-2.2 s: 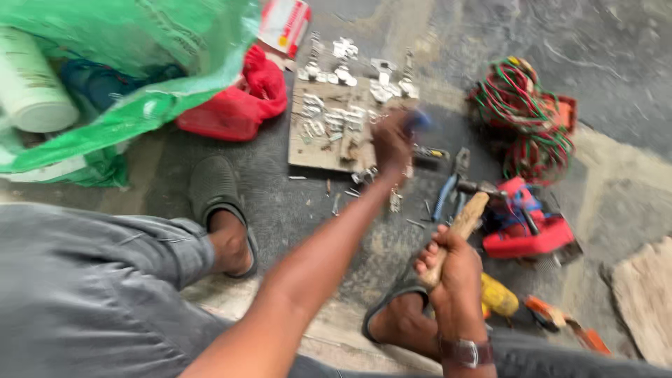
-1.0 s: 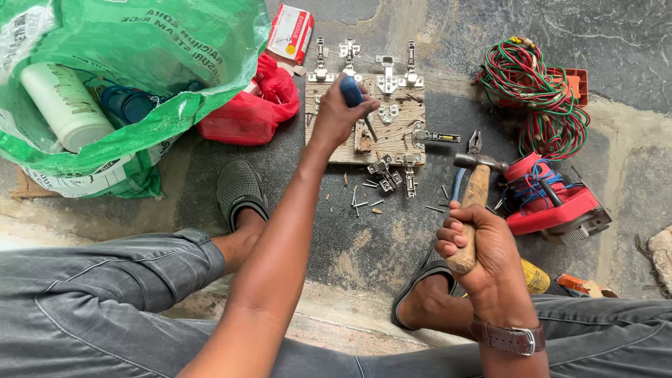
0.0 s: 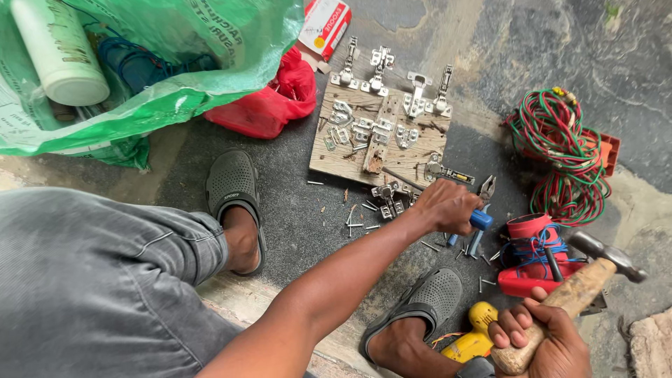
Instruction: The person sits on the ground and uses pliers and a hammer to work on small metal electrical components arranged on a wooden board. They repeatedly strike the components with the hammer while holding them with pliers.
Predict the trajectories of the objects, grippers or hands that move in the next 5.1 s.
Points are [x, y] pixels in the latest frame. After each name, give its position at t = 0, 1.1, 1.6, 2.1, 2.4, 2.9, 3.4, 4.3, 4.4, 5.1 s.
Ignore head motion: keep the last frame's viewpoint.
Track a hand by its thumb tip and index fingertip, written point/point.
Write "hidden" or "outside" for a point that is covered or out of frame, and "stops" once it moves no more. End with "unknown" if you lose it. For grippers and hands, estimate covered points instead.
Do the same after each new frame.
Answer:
wooden-handled hammer: [570, 299] [585, 298] [607, 315] [611, 323] [551, 299] [595, 320] [486, 266] [485, 276] stops
blue-handled screwdriver: [446, 202] [447, 196] [450, 195] [451, 194] [445, 193] [445, 194] [429, 190] [363, 106] [355, 131] [375, 167]
left hand: [459, 217]/[459, 216] [468, 209]/[463, 209] [469, 210]/[465, 210] [475, 208]/[473, 204] [468, 205]/[471, 204] [464, 204]/[463, 203] [447, 204]/[447, 201] [380, 101]/[368, 104] [370, 131]/[357, 129] [381, 167]/[365, 150]
right hand: [537, 306]/[535, 288] [542, 308]/[541, 289] [569, 316]/[568, 298] [546, 295]/[542, 297] [520, 289]/[521, 285] [494, 285]/[493, 282] [467, 277]/[468, 274] [467, 283]/[466, 275] [464, 284]/[463, 276] [464, 287]/[463, 277]

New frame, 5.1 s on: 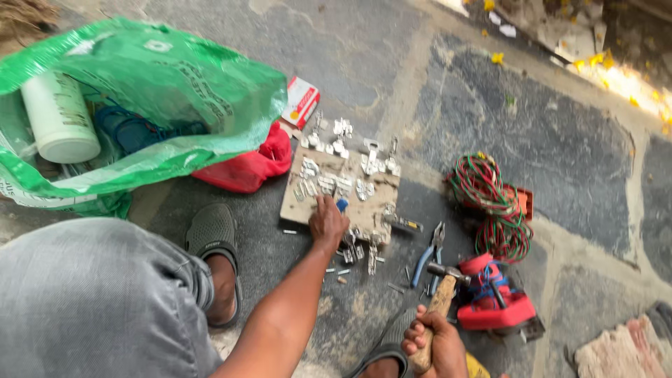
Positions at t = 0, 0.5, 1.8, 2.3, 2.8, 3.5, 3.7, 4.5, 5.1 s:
wooden-handled hammer: [438, 307] [427, 299] [590, 233] [580, 244] [572, 255] [547, 269] [549, 270] [614, 270] [389, 232]
blue-handled screwdriver: [338, 213] [348, 214] [331, 273] stops
left hand: [342, 215]/[328, 200] [348, 216]/[335, 203] [368, 251]/[347, 239] [335, 184]/[338, 175] [337, 187]/[341, 173] [348, 189]/[349, 183] [354, 198]/[354, 194] [362, 198]/[356, 195] [366, 195]/[361, 182]
right hand: [421, 315]/[420, 308] [406, 310]/[404, 303] [588, 293]/[573, 287] unknown

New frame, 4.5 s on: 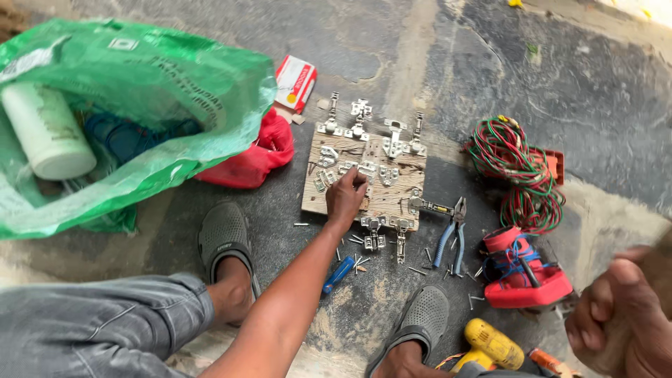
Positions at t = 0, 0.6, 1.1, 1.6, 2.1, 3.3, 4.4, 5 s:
wooden-handled hammer: [656, 268] [396, 222] [394, 200] [390, 203] [383, 210] [390, 207] [374, 294] [396, 318]
left hand: [365, 184]/[359, 182] [369, 181]/[363, 167] [370, 181]/[366, 169] [370, 183]/[367, 180] [368, 182]/[364, 179] [371, 187]/[366, 169] [442, 175]/[445, 123] [472, 207]/[477, 154]
right hand: [607, 276]/[594, 277] [389, 236]/[387, 253] [384, 213]/[383, 231] [381, 219]/[381, 235] [382, 220]/[389, 231] [384, 228]/[390, 236] [389, 309]/[386, 293] [399, 316]/[407, 308]

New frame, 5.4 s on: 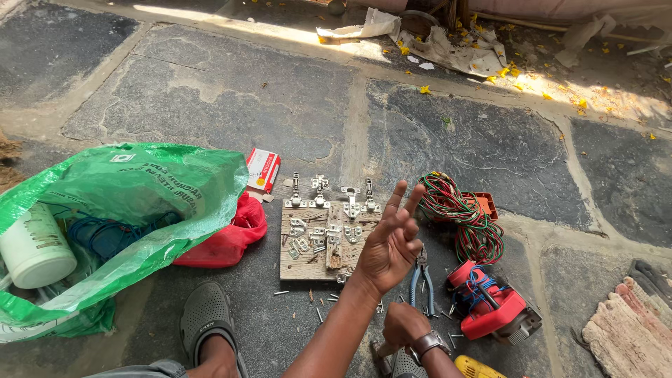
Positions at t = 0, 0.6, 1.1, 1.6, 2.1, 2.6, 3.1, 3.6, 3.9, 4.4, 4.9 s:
left hand: [401, 217]/[404, 185] [392, 212]/[405, 182] [393, 214]/[407, 183] [391, 212]/[405, 181] [389, 208]/[404, 179] [381, 201]/[387, 196] [382, 200]/[389, 195] [378, 198]/[400, 180] [385, 203]/[401, 177] [409, 221]/[401, 175] [401, 217]/[401, 175]
right hand: [392, 337]/[399, 335] [392, 343]/[405, 344] [389, 343]/[402, 344] [385, 349]/[407, 346] [399, 337]/[402, 339] stops

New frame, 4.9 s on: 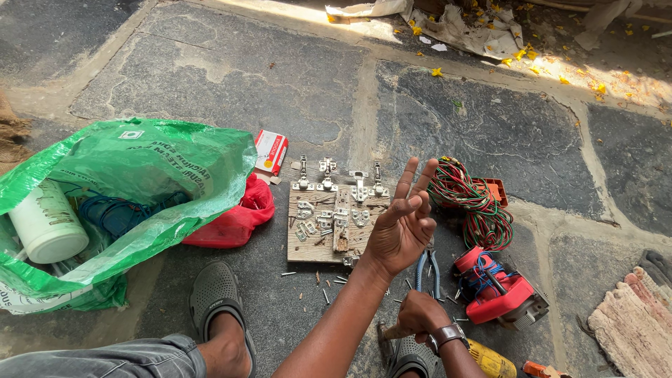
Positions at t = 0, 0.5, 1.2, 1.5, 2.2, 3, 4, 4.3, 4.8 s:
wooden-handled hammer: [395, 332] [395, 332] [397, 329] [390, 320] [374, 228] [385, 270] [391, 320] stops
blue-handled screwdriver: hidden hidden [322, 321] [322, 321] [322, 321] [322, 321] [335, 350] [346, 297] [328, 210]
left hand: [414, 202]/[414, 159] [401, 193]/[408, 170] [307, 206]/[307, 201] [346, 237]/[340, 218] [346, 214]/[342, 214] [324, 221]/[319, 224] [346, 350]/[335, 339] [363, 274]/[357, 280] [333, 189]/[325, 193]
right hand: [405, 321]/[407, 323] [403, 322]/[408, 325] [394, 326]/[412, 323] [382, 313]/[403, 307] [370, 259]/[372, 260] [399, 287]/[402, 289] [376, 322]/[412, 330] stops

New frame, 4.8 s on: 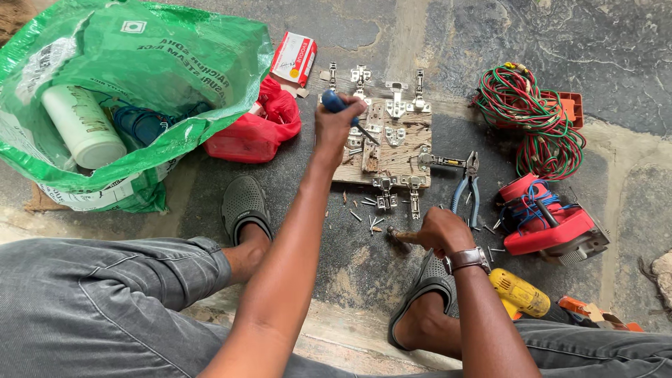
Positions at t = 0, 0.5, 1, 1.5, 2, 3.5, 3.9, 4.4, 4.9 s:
wooden-handled hammer: [413, 238] [413, 237] [411, 236] [407, 234] [408, 229] [410, 228] [414, 230] [540, 137] [480, 172]
blue-handled screwdriver: [350, 118] [347, 156] [361, 160] [372, 108] [408, 151] [401, 145] [403, 147] [406, 135] [407, 137]
left hand: [362, 97]/[353, 103] [369, 128]/[361, 138] [368, 156]/[363, 143] [400, 94]/[392, 107] [444, 162]/[451, 159] [441, 155]/[448, 145] [446, 156]/[447, 146] [444, 138]/[451, 128] [439, 143]/[449, 132]
right hand: [397, 238]/[433, 248] [398, 238]/[433, 247] [396, 236]/[429, 239] [396, 234]/[429, 239] [402, 227]/[423, 235] [419, 228]/[420, 224] [422, 231]/[421, 228] [506, 185]/[514, 169] [457, 206]/[460, 204]

